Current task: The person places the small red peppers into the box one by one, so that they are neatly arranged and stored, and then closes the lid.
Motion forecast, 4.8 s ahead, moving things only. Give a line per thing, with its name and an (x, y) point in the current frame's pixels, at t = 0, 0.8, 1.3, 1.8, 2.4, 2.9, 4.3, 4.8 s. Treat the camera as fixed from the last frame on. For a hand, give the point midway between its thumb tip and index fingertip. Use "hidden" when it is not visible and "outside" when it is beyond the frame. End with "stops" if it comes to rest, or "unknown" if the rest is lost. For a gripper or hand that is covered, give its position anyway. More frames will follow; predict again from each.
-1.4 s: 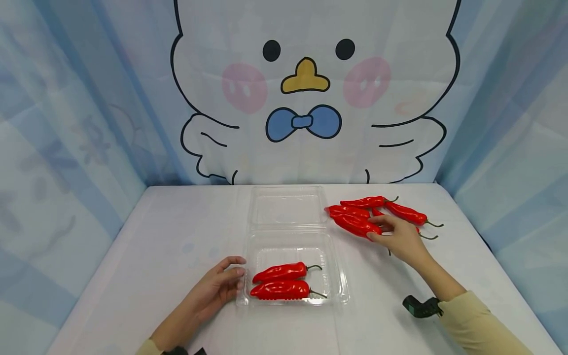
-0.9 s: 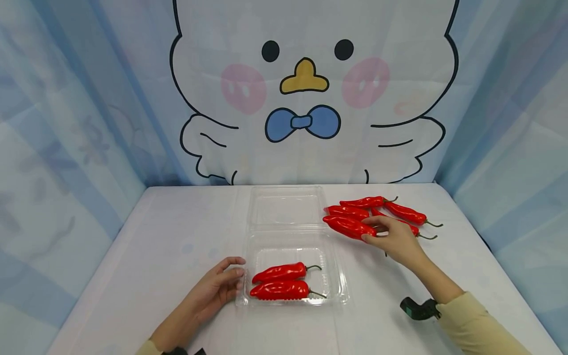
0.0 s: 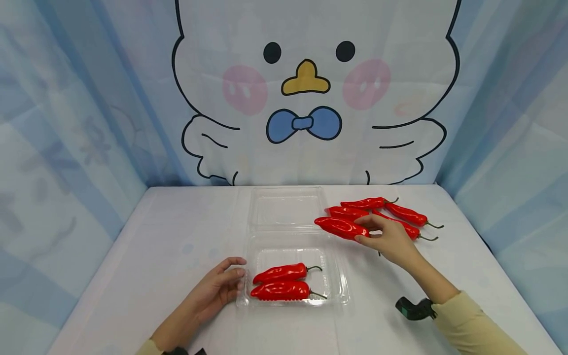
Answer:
small red pepper: (342, 229) (327, 233) (319, 235) (314, 242) (304, 246) (294, 251) (282, 256) (282, 256)
right hand: (357, 229) (343, 231) (333, 234) (324, 239) (314, 244) (305, 247) stops

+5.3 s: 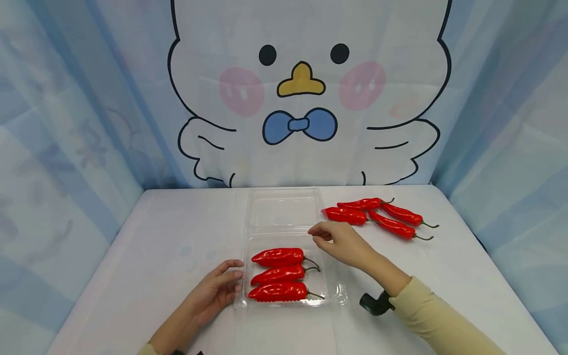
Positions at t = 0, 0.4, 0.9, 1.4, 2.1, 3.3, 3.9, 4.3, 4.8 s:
small red pepper: (345, 215) (345, 215) (345, 215) (345, 214) (350, 211) (353, 219) (357, 213) stops
right hand: (313, 237) (329, 225) (346, 218) (351, 217) (356, 217) (361, 215) (364, 216) (367, 213) (369, 212)

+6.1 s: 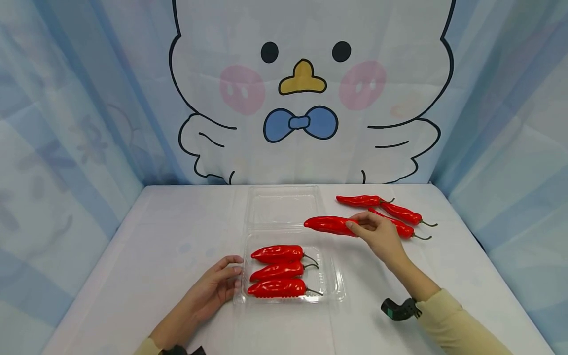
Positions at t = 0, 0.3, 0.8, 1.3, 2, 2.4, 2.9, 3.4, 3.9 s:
small red pepper: (332, 226) (324, 232) (313, 247) (300, 263) (289, 279) (281, 283) stops
right hand: (350, 221) (343, 227) (332, 241) (319, 257) (305, 273) (298, 279) (293, 281) (299, 271) (313, 253)

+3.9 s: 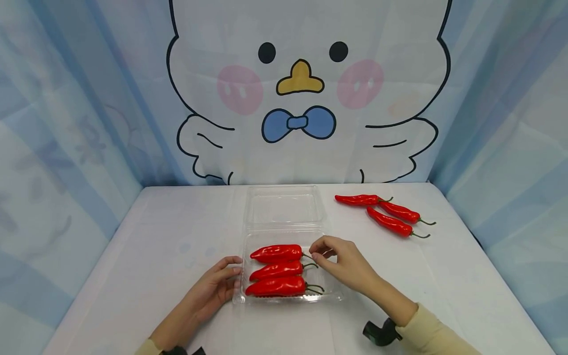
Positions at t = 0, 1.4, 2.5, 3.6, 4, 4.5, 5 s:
small red pepper: (390, 223) (390, 223) (386, 225) (377, 229) (373, 230) (369, 229) (361, 228)
right hand: (312, 253) (371, 223) (401, 225) (392, 233) (388, 234) (382, 232) (375, 229)

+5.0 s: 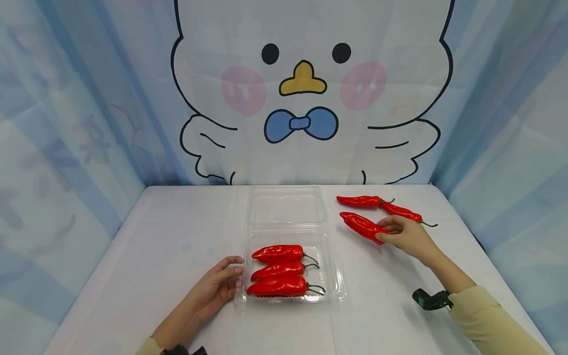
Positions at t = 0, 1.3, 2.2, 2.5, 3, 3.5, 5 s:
small red pepper: (363, 227) (334, 236) (311, 246) (303, 252) (292, 260) (279, 268) (275, 267)
right hand: (377, 230) (349, 236) (328, 243) (321, 248) (309, 257) (296, 263) (296, 253)

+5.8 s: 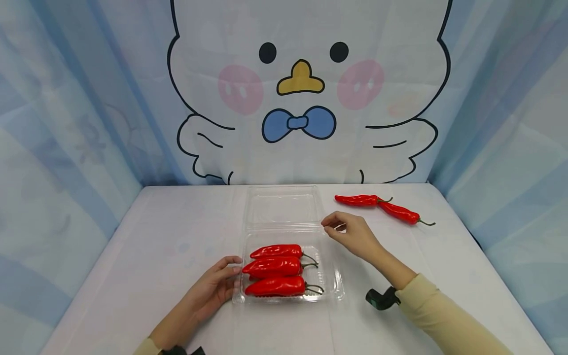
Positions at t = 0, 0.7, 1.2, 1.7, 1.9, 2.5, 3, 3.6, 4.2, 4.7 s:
small red pepper: (359, 200) (359, 200) (359, 200) (359, 200) (358, 201) (356, 204) (349, 206) stops
right hand: (325, 226) (351, 212) (360, 201) (371, 192) (371, 192) (367, 199) (360, 205) (357, 208) stops

